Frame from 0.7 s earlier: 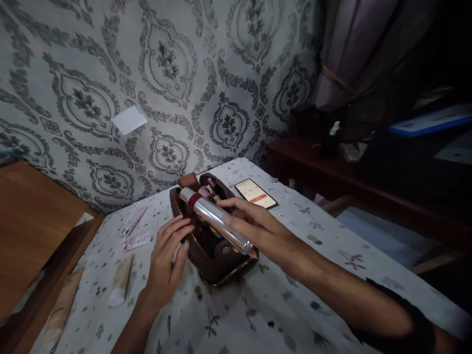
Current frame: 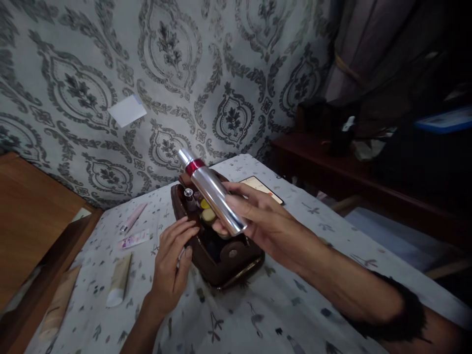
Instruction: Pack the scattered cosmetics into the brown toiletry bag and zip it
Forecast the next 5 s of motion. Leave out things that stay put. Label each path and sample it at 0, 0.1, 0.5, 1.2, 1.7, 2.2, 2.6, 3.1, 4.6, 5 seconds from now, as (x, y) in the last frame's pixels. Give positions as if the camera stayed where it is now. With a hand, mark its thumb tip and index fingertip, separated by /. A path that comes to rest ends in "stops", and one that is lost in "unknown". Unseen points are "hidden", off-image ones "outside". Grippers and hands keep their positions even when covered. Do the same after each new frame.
silver bottle with red band: (212, 193) (216, 182) (213, 176) (198, 189) (193, 199) (190, 207) (191, 213) hidden hidden hidden
right hand: (222, 196)/(217, 188) (215, 196)/(212, 186) (191, 193)/(199, 196) (191, 204)/(190, 199) (192, 207)/(190, 202) (193, 207)/(190, 210) (197, 209)/(194, 215) (198, 222)/(200, 226) (198, 236)/(192, 234) (204, 234)/(202, 237)

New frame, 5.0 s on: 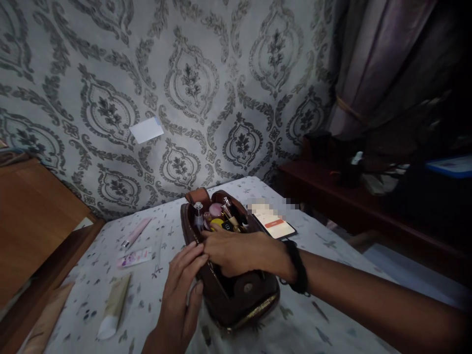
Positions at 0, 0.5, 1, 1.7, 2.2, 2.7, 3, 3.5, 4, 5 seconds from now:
left hand: (196, 280)/(207, 257) (197, 281)/(208, 258) (197, 279)/(209, 258) (189, 269)/(191, 255) (197, 273)/(199, 257) (194, 273)/(196, 257) (188, 277)/(194, 264) (141, 286)/(151, 276) (113, 280)/(119, 271) (129, 240)/(126, 238)
right hand: (214, 260)/(210, 263) (217, 258)/(210, 259) (217, 264)/(198, 258) (221, 261)/(209, 267) unknown

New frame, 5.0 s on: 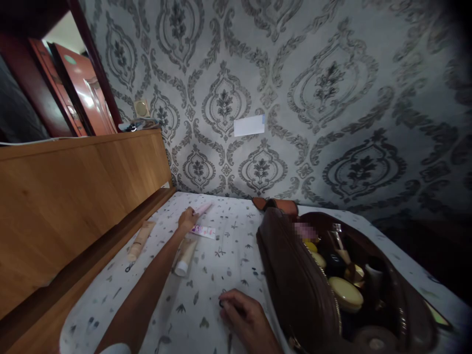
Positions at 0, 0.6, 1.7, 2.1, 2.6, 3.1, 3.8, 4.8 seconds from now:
large peach tube: (141, 240) (141, 240) (142, 235) (143, 234) (165, 239) (164, 233) (209, 254) (218, 253)
slim pink tube: (202, 210) (205, 226) (186, 226) stops
left hand: (198, 214)/(194, 211) (193, 231)/(194, 224) (157, 233)/(158, 228) (141, 241)/(139, 234) (163, 233)/(159, 233) (164, 230)/(165, 228) (208, 251)/(214, 247) (206, 234)/(217, 232)
right hand: (220, 300)/(217, 303) (221, 301)/(217, 304) (218, 305)/(217, 307) (219, 305)/(216, 307) (216, 305)/(215, 306) (211, 302)/(212, 301) (220, 286)/(212, 282) (230, 277)/(233, 266)

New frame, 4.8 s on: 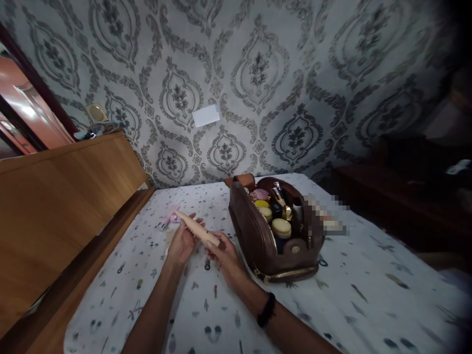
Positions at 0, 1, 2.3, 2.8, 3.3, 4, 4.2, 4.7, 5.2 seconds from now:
large peach tube: (198, 230) (203, 233) (225, 219) (248, 238) (267, 239) (308, 217) (294, 216) (264, 205) (259, 205)
left hand: (183, 217)/(194, 213) (189, 220)/(194, 217) (223, 216)/(214, 204) (248, 244)/(269, 226) (257, 248)/(270, 226) (263, 228)/(257, 210) (259, 227)/(242, 205) (253, 233)/(243, 211) (252, 234)/(243, 213)
right hand: (206, 242)/(209, 235) (218, 258)/(219, 235) (281, 227)/(262, 202) (278, 221)/(261, 201) (298, 228)/(267, 201) (321, 204)/(296, 192) (302, 207)/(289, 189) (272, 216)/(258, 189) (264, 214)/(247, 194)

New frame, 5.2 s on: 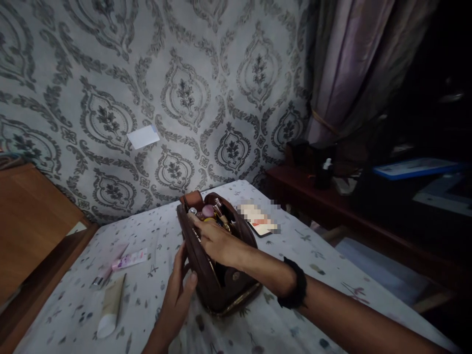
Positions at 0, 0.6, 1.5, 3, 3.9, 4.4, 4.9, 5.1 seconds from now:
large peach tube: (199, 229) (200, 233) hidden (206, 250) stops
small white and pink printed tube: (130, 261) (130, 261) (130, 261) (130, 261) (130, 261) (137, 257) (140, 259) (153, 264)
left hand: (191, 268)/(185, 241) (192, 267)/(187, 242) (193, 266)/(189, 243) (103, 271)/(103, 265) (119, 263)/(119, 253) (125, 266)/(132, 258) (142, 260)/(144, 256) (152, 264)/(153, 258)
right hand: (200, 241)/(184, 220) (205, 232)/(193, 235) (232, 216)/(226, 207) (149, 322)/(136, 307) (160, 313)/(150, 313) (162, 314)/(150, 315) (162, 312)/(153, 307) (160, 298)/(158, 289)

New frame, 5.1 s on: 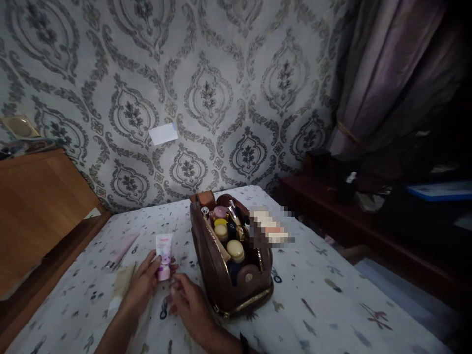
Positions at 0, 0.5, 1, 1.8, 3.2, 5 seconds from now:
small white and pink printed tube: (164, 256) (167, 261) (164, 268) (159, 281) (217, 199) hidden
left hand: (164, 255)/(164, 250) (167, 260)/(169, 254) (166, 264)/(168, 258) (160, 263)/(165, 263) (224, 299)/(229, 274) (213, 292)/(226, 274)
right hand: (169, 289)/(166, 281) (177, 273)/(175, 272) (168, 281)/(168, 277) (169, 291)/(165, 292) (222, 193)/(222, 190) unknown

